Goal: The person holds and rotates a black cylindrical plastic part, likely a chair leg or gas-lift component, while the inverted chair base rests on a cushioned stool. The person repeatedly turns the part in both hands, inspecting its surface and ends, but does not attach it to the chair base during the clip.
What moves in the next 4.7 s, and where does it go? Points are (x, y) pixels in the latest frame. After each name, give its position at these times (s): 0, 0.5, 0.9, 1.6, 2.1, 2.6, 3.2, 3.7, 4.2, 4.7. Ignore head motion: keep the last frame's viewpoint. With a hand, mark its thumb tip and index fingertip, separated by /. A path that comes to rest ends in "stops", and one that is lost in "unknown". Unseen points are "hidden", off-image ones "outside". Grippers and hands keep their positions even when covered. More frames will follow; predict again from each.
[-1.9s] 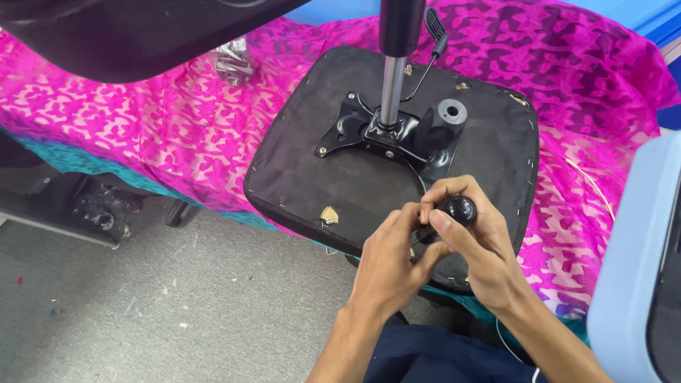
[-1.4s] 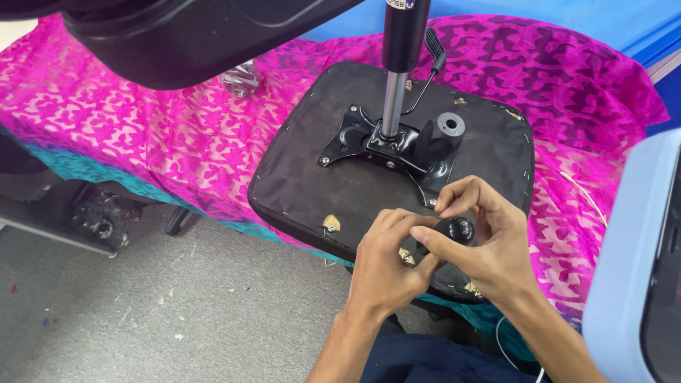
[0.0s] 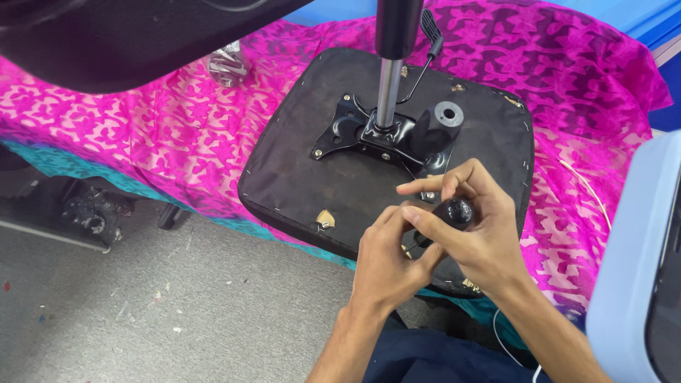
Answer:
black-handled screwdriver: (442, 222) (440, 203) (436, 194) (447, 215) (447, 216) (443, 200) (467, 213) (447, 217) (426, 214) (426, 216)
left hand: (449, 243)/(433, 212) (442, 232)/(429, 201) (437, 220)/(427, 203) (452, 251)/(440, 218) (446, 250)/(429, 232) (448, 230)/(424, 207) (446, 236)/(444, 218) (449, 246)/(438, 218) (434, 233)/(427, 222) (434, 231)/(429, 209)
right hand: (414, 211)/(448, 202) (419, 196)/(426, 193) (424, 190)/(421, 174) (424, 192)/(448, 195) (420, 198)/(428, 200) (439, 194)/(428, 183) (446, 193)/(470, 194) (421, 207)/(435, 203) (423, 216)/(416, 187) (414, 218)/(413, 199)

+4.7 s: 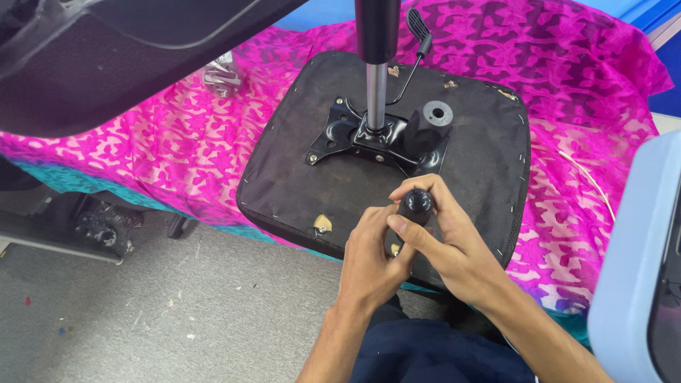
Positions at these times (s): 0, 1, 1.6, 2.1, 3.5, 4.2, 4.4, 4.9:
black-handled screwdriver: (411, 216) (430, 210) (439, 228) (427, 205) (443, 225) (437, 204) (439, 217) (451, 207)
left hand: (420, 231)/(415, 209) (431, 236)/(415, 208) (435, 243)/(420, 219) (432, 227)/(405, 192) (440, 248)/(425, 225) (440, 234)/(422, 211) (442, 240)/(427, 221) (439, 229)/(433, 211)
right hand: (396, 220)/(396, 201) (423, 216)/(420, 190) (405, 219)/(436, 210) (426, 208)/(419, 183) (411, 220)/(448, 206) (430, 207)/(426, 188) (415, 217)/(439, 198) (434, 205)/(444, 189)

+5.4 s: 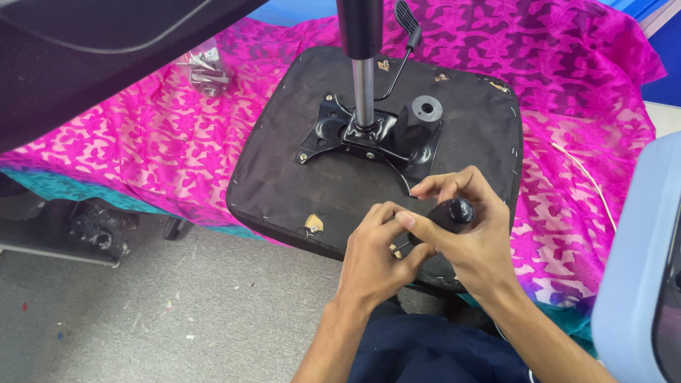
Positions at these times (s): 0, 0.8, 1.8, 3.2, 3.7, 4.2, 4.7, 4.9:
black-handled screwdriver: (438, 220) (432, 214) (421, 224) (420, 211) (410, 211) (411, 205) (423, 217) (410, 207)
left hand: (437, 249)/(419, 227) (444, 246)/(426, 201) (424, 250)/(410, 229) (417, 235)/(405, 214) (407, 239)/(395, 208) (405, 232)/(402, 217) (411, 240)/(404, 214) (404, 228)/(401, 206)
right hand: (409, 216)/(441, 208) (410, 214)/(432, 196) (391, 225)/(425, 207) (410, 228)/(404, 185) (388, 227)/(403, 193) (411, 217)/(401, 184) (391, 225)/(393, 187) (410, 217)/(397, 183)

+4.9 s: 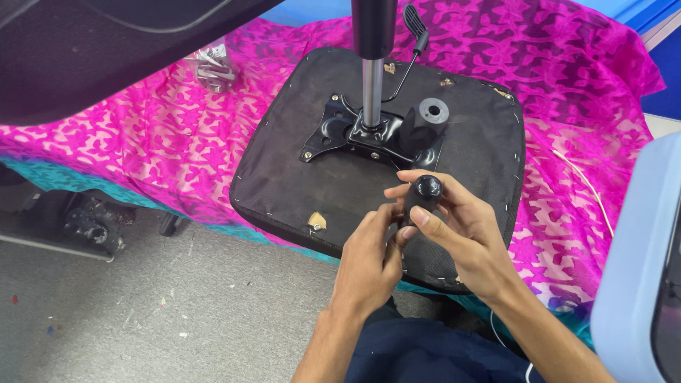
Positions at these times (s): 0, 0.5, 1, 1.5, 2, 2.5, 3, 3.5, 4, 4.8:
black-handled screwdriver: (417, 204) (431, 224) (438, 223) (441, 226) (434, 225) (423, 216) (421, 209) (420, 209) (425, 213) (416, 202)
left hand: (410, 225)/(407, 204) (424, 243)/(415, 224) (429, 241)/(425, 217) (426, 241)/(424, 222) (423, 241)/(423, 205) (421, 232)/(416, 214) (420, 235)/(410, 195) (420, 230)/(405, 202) (414, 234)/(410, 205) (421, 225)/(407, 201)
right hand: (418, 213)/(405, 180) (396, 232)/(405, 201) (405, 219)/(405, 196) (406, 220)/(407, 200) (406, 227)/(403, 201) (400, 221)/(398, 197) (399, 212)/(403, 186) (410, 215)/(408, 171) (396, 222)/(415, 189) (410, 207)/(412, 173)

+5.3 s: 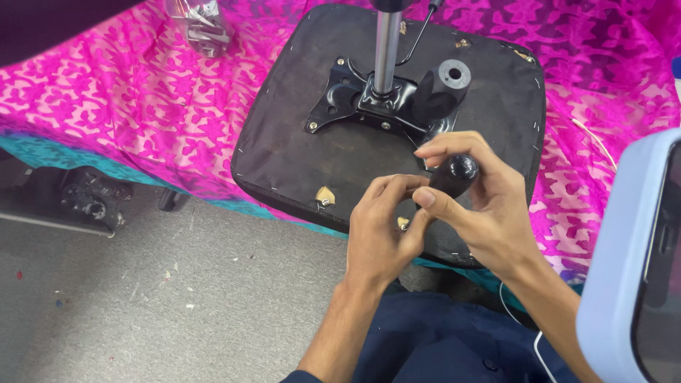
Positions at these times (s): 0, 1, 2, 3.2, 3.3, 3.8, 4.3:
black-handled screwdriver: (443, 184) (435, 199) (421, 183) (294, 148) (291, 148) (288, 148) (294, 143)
left hand: (430, 206)/(424, 179) (429, 228)/(423, 186) (406, 212)/(412, 177) (313, 163)/(300, 142) (312, 162)/(298, 142) (311, 162)/(299, 145) (312, 162)/(267, 111)
right hand: (416, 194)/(423, 154) (414, 216)/(427, 175) (404, 210)/(413, 157) (390, 208)/(385, 181) (389, 210)/(384, 183) (396, 212)/(388, 195) (397, 221)/(390, 209)

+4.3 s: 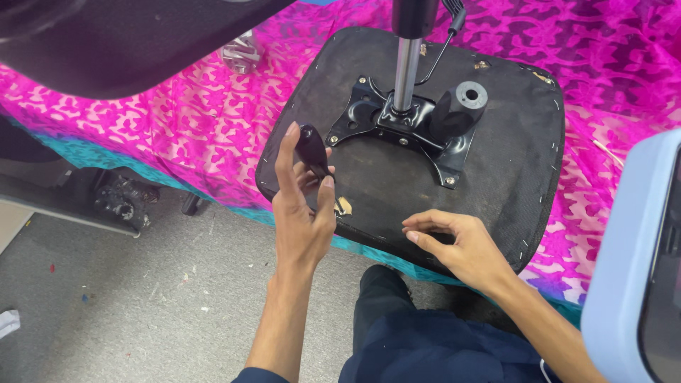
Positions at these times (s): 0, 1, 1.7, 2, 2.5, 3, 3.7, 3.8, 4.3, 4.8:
black-handled screwdriver: (315, 159) (309, 163) (322, 168) (333, 165) (315, 163) (316, 166) (321, 169) stops
left hand: (330, 177)/(291, 128) (338, 153)/(313, 134) (343, 153)/(333, 136) (327, 147)/(336, 132) (309, 139)/(302, 112) (321, 141)/(318, 127) (331, 148)/(315, 123) (319, 153)/(311, 123) (328, 152)/(317, 135) (352, 159)/(335, 145)

